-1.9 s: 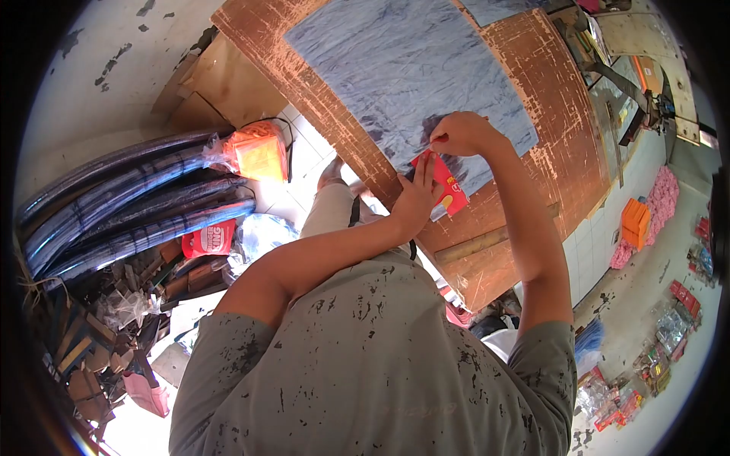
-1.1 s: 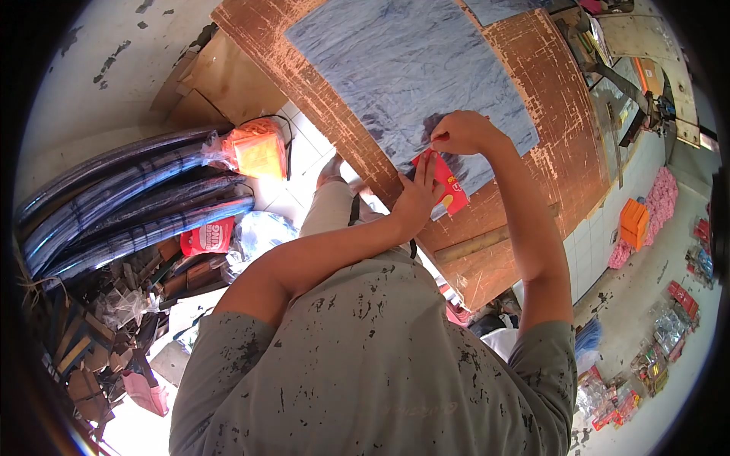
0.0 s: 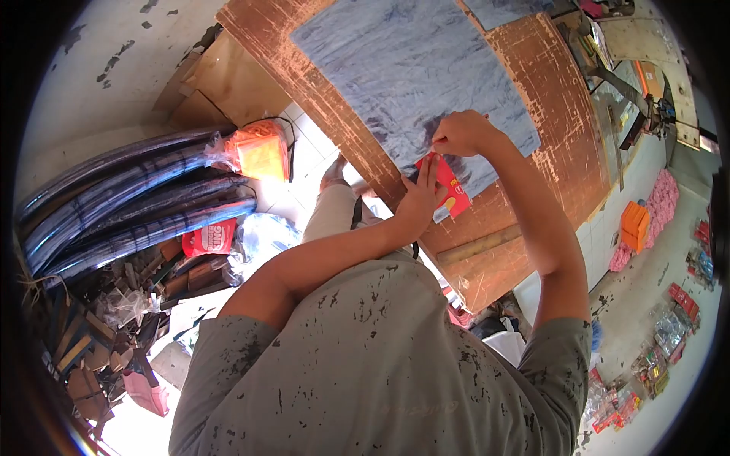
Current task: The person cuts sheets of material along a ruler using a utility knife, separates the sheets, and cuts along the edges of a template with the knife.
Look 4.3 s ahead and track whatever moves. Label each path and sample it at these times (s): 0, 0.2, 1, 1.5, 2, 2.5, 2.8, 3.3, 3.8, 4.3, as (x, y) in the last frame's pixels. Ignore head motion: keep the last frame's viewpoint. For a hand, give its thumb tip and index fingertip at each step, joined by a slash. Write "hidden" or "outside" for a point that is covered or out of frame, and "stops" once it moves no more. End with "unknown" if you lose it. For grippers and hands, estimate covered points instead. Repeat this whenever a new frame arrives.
red card template: (447, 186) (448, 185) (446, 186) (445, 185) (467, 172) (504, 138) (513, 133) stops
red utility knife: (451, 137) (452, 135) (453, 139) (515, 173) (476, 245) (522, 186) (531, 168) stops
left hand: (424, 198)/(433, 183) (424, 198)/(432, 183) (424, 195)/(430, 181) (421, 196)/(431, 179) (445, 187)/(459, 165) (487, 146)/(501, 130) (497, 140)/(511, 125) stops
right hand: (441, 148)/(448, 148) (441, 148)/(447, 148) (443, 151)/(447, 149) (500, 174)/(506, 172) (472, 236)/(469, 246) (518, 176)/(515, 180) (526, 157)/(523, 161) (531, 158)/(535, 159) (524, 163)/(530, 161) (520, 163)/(527, 159)

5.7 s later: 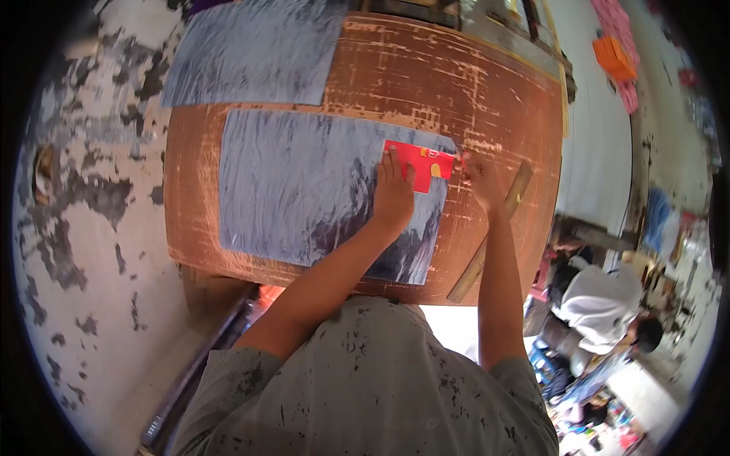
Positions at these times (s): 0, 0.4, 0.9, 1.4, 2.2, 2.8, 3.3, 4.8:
red utility knife: (468, 166) (405, 130) (386, 119) stops
right hand: (458, 159)/(458, 157) (393, 137)/(399, 136) (384, 143)/(387, 133) stops

